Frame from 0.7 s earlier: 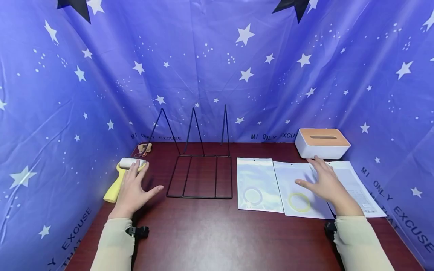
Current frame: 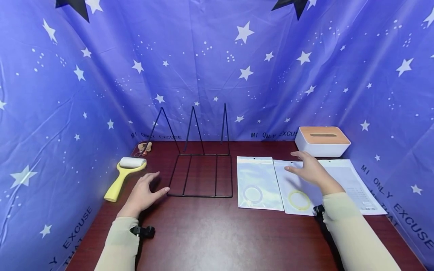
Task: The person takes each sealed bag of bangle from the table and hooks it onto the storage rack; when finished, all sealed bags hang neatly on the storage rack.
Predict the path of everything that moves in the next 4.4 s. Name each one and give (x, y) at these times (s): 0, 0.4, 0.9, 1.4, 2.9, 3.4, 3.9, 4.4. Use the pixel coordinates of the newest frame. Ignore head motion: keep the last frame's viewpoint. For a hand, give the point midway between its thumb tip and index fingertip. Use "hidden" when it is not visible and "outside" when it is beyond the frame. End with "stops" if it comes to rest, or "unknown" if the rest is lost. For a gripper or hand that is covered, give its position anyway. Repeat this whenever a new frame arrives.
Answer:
left hand: (165, 181) (169, 184) (171, 187) stops
right hand: (292, 160) (287, 157) (281, 155) (275, 156) (270, 159) (271, 155) (275, 151) (280, 152)

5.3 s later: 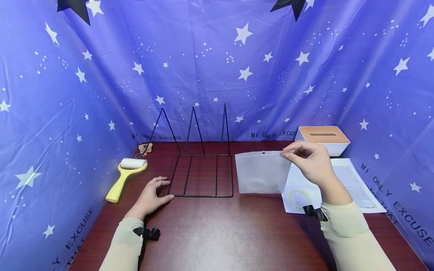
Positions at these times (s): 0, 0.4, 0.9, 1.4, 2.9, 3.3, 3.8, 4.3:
sealed bag with white bangle: (262, 173) (259, 176) (248, 179) (237, 178) (205, 185) (195, 183) (181, 182) (168, 181)
left hand: (174, 190) (174, 190) (173, 187) (173, 179) (182, 183) (172, 181) (157, 178) (145, 175)
right hand: (289, 153) (285, 153) (275, 156) (262, 155) (228, 164) (222, 172) (209, 171) (194, 168)

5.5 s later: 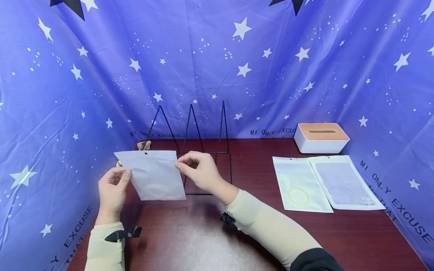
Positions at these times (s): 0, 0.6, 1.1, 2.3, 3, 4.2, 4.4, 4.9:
sealed bag with white bangle: (154, 176) (152, 177) (151, 177) (149, 177) (150, 173) (158, 159) (159, 158) (160, 152)
left hand: (130, 171) (129, 170) (128, 169) (125, 168) (127, 165) (137, 154) (138, 152) (140, 146)
right hand: (177, 165) (174, 165) (173, 164) (171, 163) (172, 159) (179, 148) (180, 148) (179, 138)

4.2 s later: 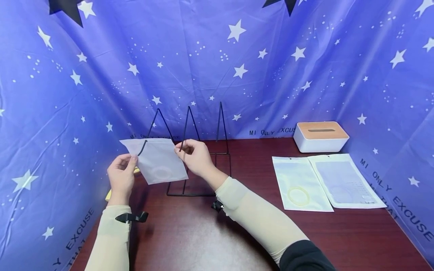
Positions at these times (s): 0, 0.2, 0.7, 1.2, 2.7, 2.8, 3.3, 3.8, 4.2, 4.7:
sealed bag with white bangle: (157, 161) (157, 160) (159, 154) (160, 147) (162, 140) stops
left hand: (136, 156) (137, 155) (139, 149) (141, 140) (144, 136) (144, 137) (140, 140) (140, 155) (151, 167) (163, 176)
right hand: (177, 150) (178, 149) (177, 140) (179, 133) (180, 129) (181, 129) (187, 133) (198, 145) (219, 152) (246, 146)

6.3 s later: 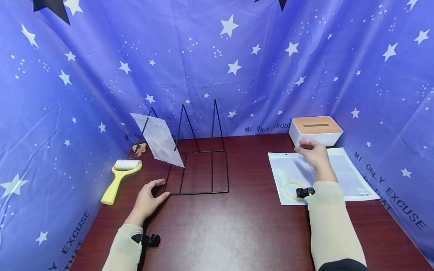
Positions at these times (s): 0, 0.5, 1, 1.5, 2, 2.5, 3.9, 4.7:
sealed bag with yellow bangle: (295, 178) (295, 178) (292, 178) (287, 177) (287, 178) (285, 179) (284, 178) (283, 170)
right hand: (302, 145) (291, 156) (286, 166) (287, 154) (295, 154) (292, 153) (291, 148) (295, 145)

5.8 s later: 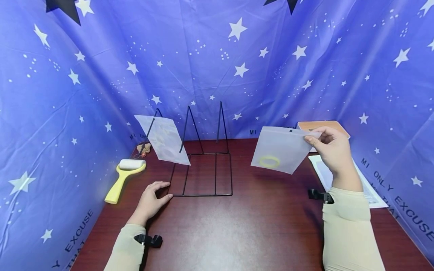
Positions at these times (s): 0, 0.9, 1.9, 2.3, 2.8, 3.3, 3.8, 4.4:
sealed bag with yellow bangle: (283, 150) (281, 152) (264, 171) (251, 179) (230, 176) (218, 177) (211, 178) (205, 178)
left hand: (173, 191) (173, 190) (172, 191) (173, 191) (173, 191) (173, 190) (172, 188) (177, 182)
right hand: (312, 136) (312, 135) (295, 151) (278, 155) (255, 151) (240, 154) (234, 156) (226, 158)

